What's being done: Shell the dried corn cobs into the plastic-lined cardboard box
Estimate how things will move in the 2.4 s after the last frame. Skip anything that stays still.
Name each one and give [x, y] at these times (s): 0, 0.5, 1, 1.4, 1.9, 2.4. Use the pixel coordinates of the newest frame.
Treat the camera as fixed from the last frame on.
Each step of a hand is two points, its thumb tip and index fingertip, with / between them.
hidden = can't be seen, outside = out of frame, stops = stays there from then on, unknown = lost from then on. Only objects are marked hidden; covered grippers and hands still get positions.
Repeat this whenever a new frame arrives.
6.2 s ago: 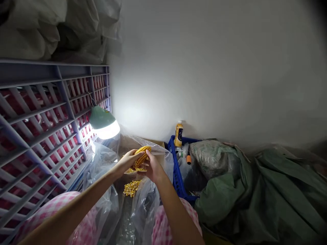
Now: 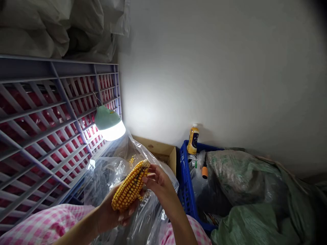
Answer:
corn cob with dark damaged kernels: [130, 186] [129, 201] [131, 199] stops
left hand: [133, 182]/[142, 195] [134, 199]/[138, 215] [136, 193]/[141, 210] [138, 193]/[141, 216] [140, 191]/[141, 218] [139, 189]/[140, 220]
right hand: [143, 178]/[143, 168] [141, 193]/[144, 176] [142, 188]/[144, 173] stops

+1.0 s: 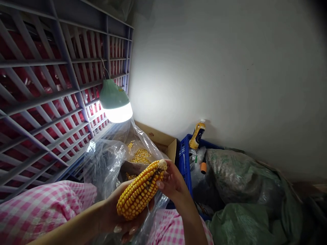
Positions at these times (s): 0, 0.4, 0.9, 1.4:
left hand: [143, 183]/[151, 202] [146, 183]/[152, 209] [147, 180]/[151, 211] [146, 179]/[150, 212]

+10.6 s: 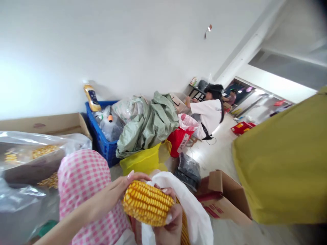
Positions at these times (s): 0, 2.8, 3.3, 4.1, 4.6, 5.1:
short yellow corn cob: [148, 203] outside outside outside outside [6, 148]
orange-handled tool: hidden [116, 123] [114, 129] [110, 140] stops
left hand: [135, 173]/[148, 178] outside outside outside outside outside/[10, 138]
right hand: [152, 220]/[160, 222] [106, 122]/[111, 122] unknown

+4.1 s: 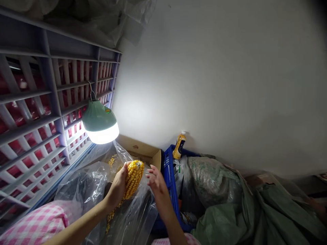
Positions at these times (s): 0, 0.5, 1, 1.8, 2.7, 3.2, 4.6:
short yellow corn cob: [133, 179] [135, 183] [134, 184] [140, 186] [138, 180] [136, 183] [126, 182]
small green-handled screwdriver: [179, 169] [179, 169] [179, 169] [183, 166] [162, 181] [153, 186] [139, 202]
left hand: [130, 163]/[138, 164] [133, 171]/[140, 167] [136, 168]/[138, 171] [147, 178]/[145, 169] [146, 181]/[142, 168] [140, 189]/[136, 181] [129, 169]/[137, 171]
right hand: [155, 175]/[154, 166] [140, 181]/[141, 166] unknown

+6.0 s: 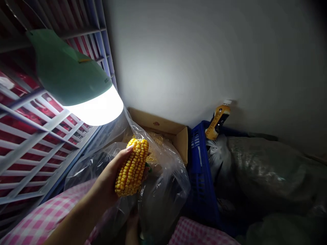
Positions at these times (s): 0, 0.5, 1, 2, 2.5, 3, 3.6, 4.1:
short yellow corn cob: [132, 167] [134, 166] [117, 160] [77, 167] [87, 167] [140, 194] [144, 174] [150, 173]
small green-handled screwdriver: [148, 165] [149, 164] [139, 165] [103, 170] [112, 174] [164, 204] [181, 177] [189, 163]
clear plastic liner bag: [138, 194] hidden hidden hidden outside [146, 212] stops
left hand: [133, 150]/[142, 150] [135, 150]/[143, 153] [115, 144]/[128, 140] [77, 147]/[101, 136] [90, 150]/[115, 137] [149, 171]/[167, 165] [162, 168]/[166, 168] [158, 164]/[165, 161]

